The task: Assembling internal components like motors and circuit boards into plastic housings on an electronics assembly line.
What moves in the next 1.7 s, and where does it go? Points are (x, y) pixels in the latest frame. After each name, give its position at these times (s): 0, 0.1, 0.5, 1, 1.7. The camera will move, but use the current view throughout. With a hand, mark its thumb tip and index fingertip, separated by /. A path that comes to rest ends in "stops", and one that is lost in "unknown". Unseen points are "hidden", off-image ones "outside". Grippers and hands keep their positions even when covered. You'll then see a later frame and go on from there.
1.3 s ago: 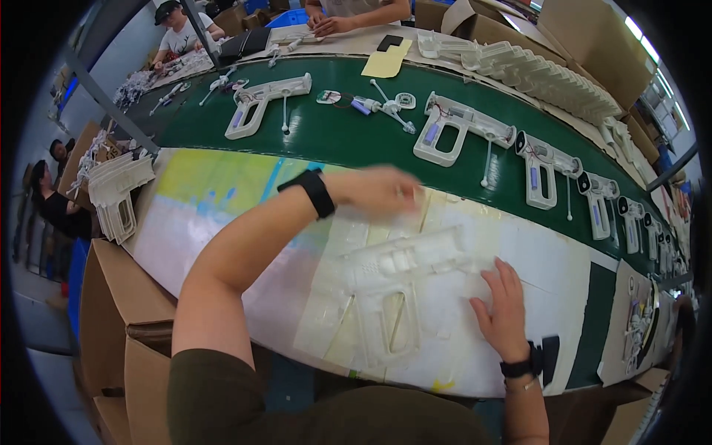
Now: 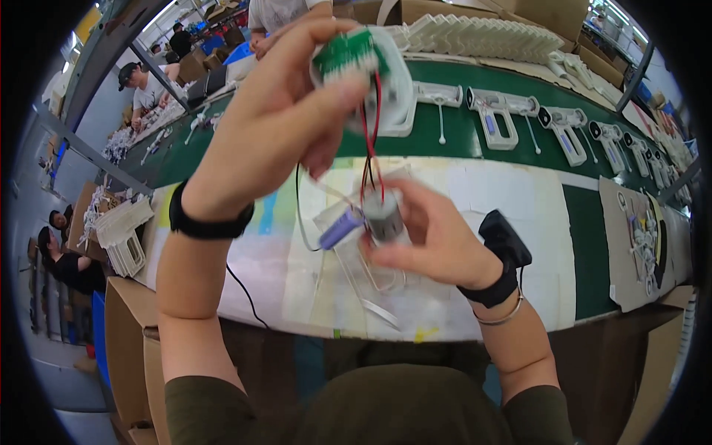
wired motor, circuit board and battery assembly: (378, 200) (405, 255) (424, 224) (366, 200) (366, 222)
left hand: (365, 85)/(363, 46) (361, 174)/(355, 105) (357, 221)/(344, 185) (326, 217)/(319, 204) (317, 236)/(310, 214)
right hand: (376, 249)/(372, 171) (409, 308)/(396, 266) (439, 246)/(436, 222) (374, 208)/(375, 192) (372, 231)/(380, 216)

